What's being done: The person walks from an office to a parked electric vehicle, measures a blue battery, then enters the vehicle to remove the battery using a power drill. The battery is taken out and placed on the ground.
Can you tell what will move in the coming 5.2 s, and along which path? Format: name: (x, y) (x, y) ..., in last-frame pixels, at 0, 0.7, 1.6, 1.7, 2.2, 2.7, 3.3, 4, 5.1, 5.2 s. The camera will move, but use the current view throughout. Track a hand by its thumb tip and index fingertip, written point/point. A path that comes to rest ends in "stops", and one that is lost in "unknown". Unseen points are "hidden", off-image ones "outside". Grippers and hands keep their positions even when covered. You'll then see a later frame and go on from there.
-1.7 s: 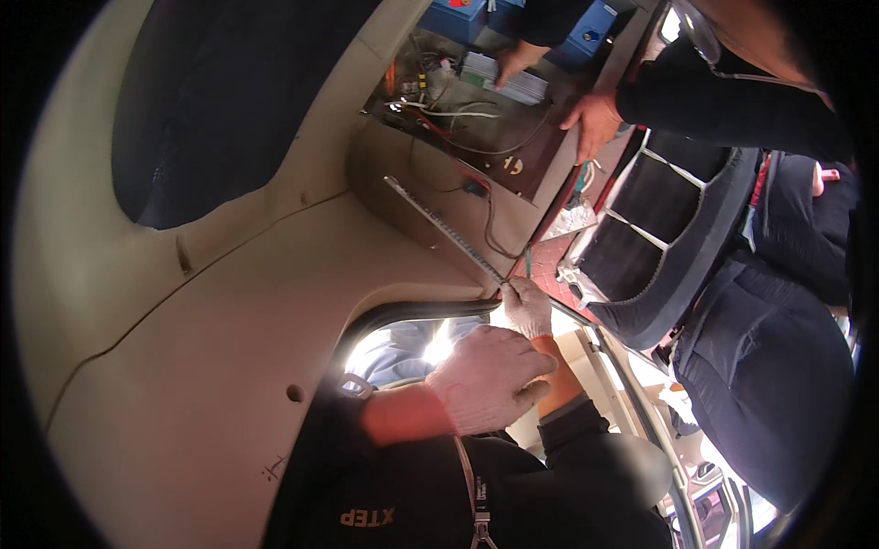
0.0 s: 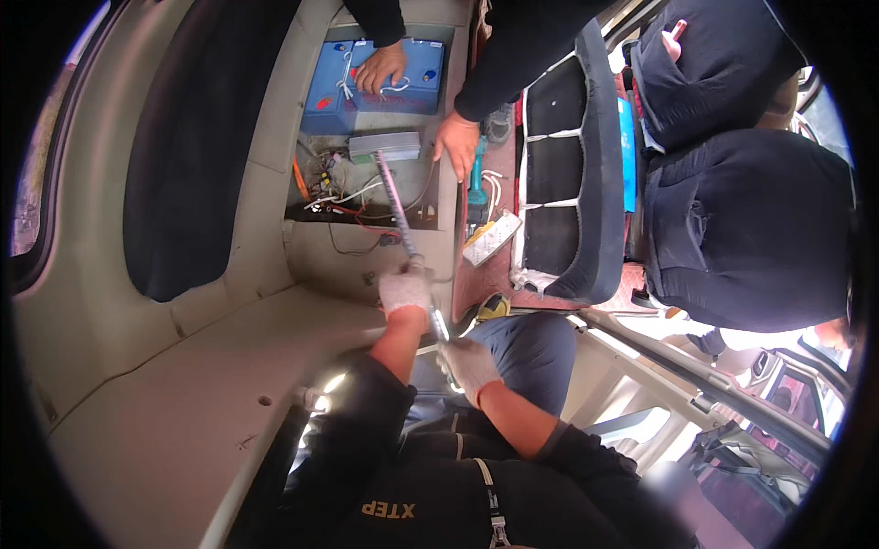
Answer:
green tape measure with metal blade: (407, 240) (410, 173) (422, 183) (421, 186) (420, 224) (419, 226) (419, 223) (418, 218) (415, 205) (413, 196)
left hand: (417, 252)/(423, 264) (409, 222)/(406, 220) (424, 156)/(422, 162) (425, 153)/(419, 159) (430, 154)/(424, 152) (426, 172)/(422, 177) (427, 175)/(425, 178) (423, 164)/(426, 177) (423, 170)/(424, 179) (417, 168)/(418, 177)
right hand: (442, 348)/(441, 358) (421, 281)/(420, 276) (407, 287)/(406, 291) (407, 283)/(406, 288) (407, 282)/(405, 287) (408, 280)/(404, 285) (409, 279)/(405, 283) (410, 282)/(406, 285) (403, 284)/(402, 286) (401, 284)/(400, 286)

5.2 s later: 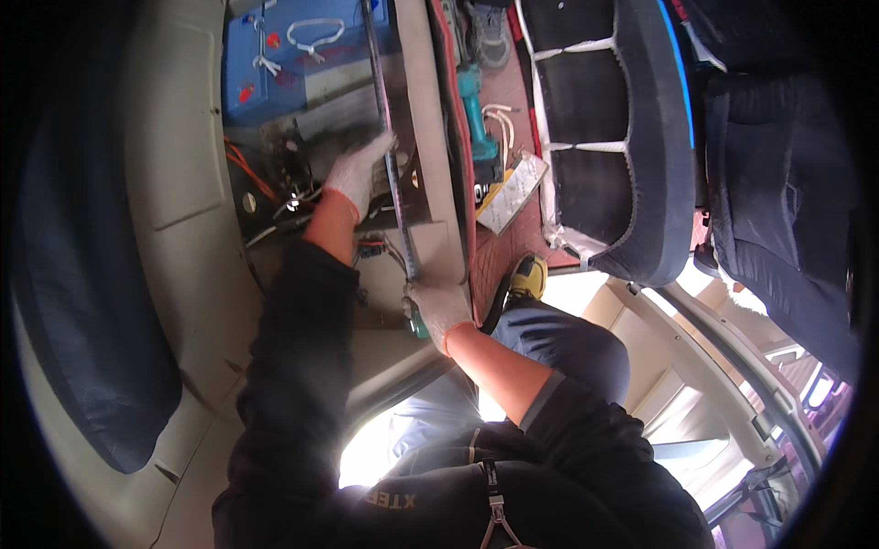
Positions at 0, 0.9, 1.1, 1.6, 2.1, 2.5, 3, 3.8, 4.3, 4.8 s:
green tape measure with metal blade: (393, 172) (383, 132) (388, 132) (392, 128) (399, 159) (404, 190) (408, 194) (411, 181) (403, 147) (380, 142)
left hand: (388, 134)/(395, 142) (444, 371)/(431, 345) (419, 423)/(412, 407) (453, 421)/(449, 397) (428, 390)/(415, 364) (425, 388)/(412, 365) (420, 386)/(413, 357) (425, 385)/(415, 359) (422, 383)/(415, 360) (418, 374)/(395, 339)
right hand: (405, 286)/(405, 289) (395, 266)/(397, 268) (405, 258)/(407, 263) (412, 268)/(413, 272) (421, 283)/(423, 280) (439, 305)/(419, 285) (414, 277)/(410, 283) (416, 275)/(413, 278) (421, 285)/(431, 289) (397, 312)/(393, 308)

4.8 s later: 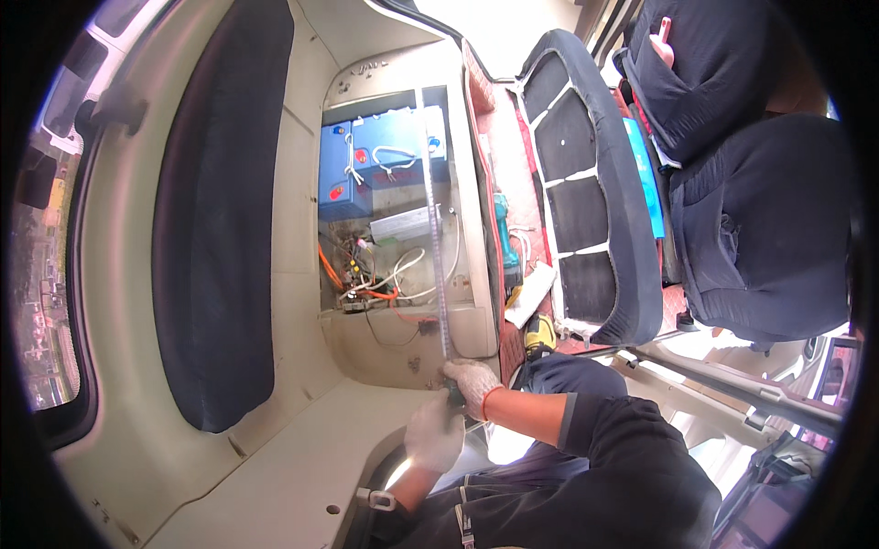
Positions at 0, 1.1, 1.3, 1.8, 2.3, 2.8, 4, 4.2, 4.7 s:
green tape measure with metal blade: (437, 250) (415, 261) (413, 237) (420, 244) (422, 273) (457, 247) (453, 248) (454, 250) (457, 291)
left hand: (459, 418)/(443, 392) (449, 411)/(419, 381) (449, 410)/(420, 381) (450, 407)/(423, 380) (449, 407)/(420, 377) (452, 410)/(438, 380) (459, 409)/(445, 381) stops
right hand: (441, 377)/(437, 377) (417, 373)/(419, 364) (421, 359)/(418, 359) (426, 357)/(419, 362) (427, 389)/(424, 361) (456, 373)/(452, 371) (456, 356)/(451, 361) (453, 363)/(455, 365) (458, 357)/(455, 365)

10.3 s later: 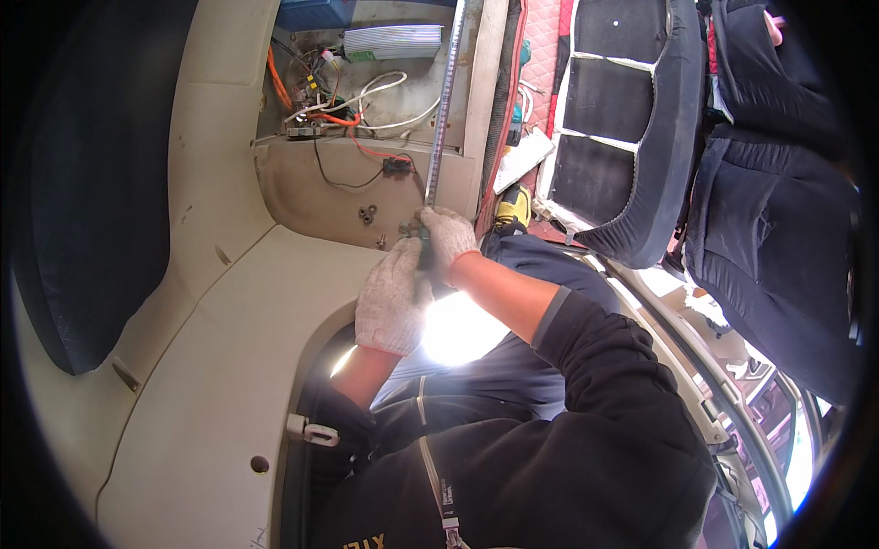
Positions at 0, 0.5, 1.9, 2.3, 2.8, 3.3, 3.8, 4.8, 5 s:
green tape measure with metal blade: (441, 130) (441, 128) (428, 144) (430, 141) (430, 144) (433, 115) (414, 128) (425, 154) (426, 157)
left hand: (421, 283)/(411, 243) (422, 283)/(411, 243) (425, 123)/(416, 110) (431, 128)/(428, 111) (430, 128)/(424, 115) (439, 117)/(431, 112) (426, 52)/(428, 58) (427, 72)/(425, 72) (419, 65)/(419, 66)
right hand: (423, 211)/(414, 218) (422, 221)/(414, 226) (412, 210)/(406, 212) (411, 212)/(406, 217) (413, 214)/(409, 218) (418, 216)/(410, 228) (425, 274)/(420, 284) (435, 251)/(432, 258) (436, 252)/(431, 260)

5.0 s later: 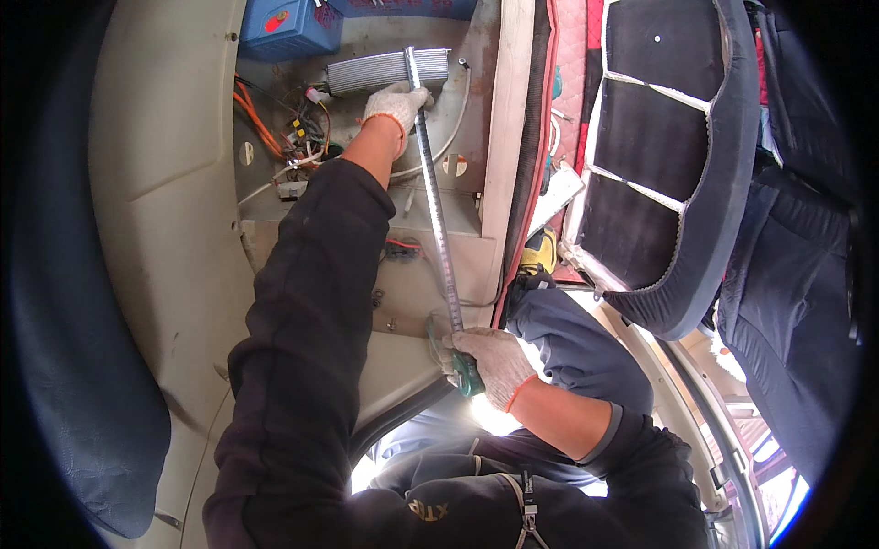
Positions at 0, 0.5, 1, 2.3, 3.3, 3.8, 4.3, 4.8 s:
green tape measure with metal blade: (438, 220) (445, 221) (448, 221) (445, 214) (419, 206) (453, 156) (444, 110) (468, 111)
left hand: (425, 94)/(426, 94) (444, 90)/(440, 89) (446, 88)/(442, 86) (443, 86)/(439, 84) (390, 61)/(401, 70) (454, 122)/(442, 126) (428, 72)/(411, 67) (374, 198)/(366, 184)
right hand: (452, 337)/(447, 344) (445, 337)/(435, 344) (446, 333)/(436, 340) (444, 327)/(442, 331) (448, 335)/(443, 343) (461, 308)/(452, 314) (453, 298)/(447, 302) (452, 289)/(445, 290)

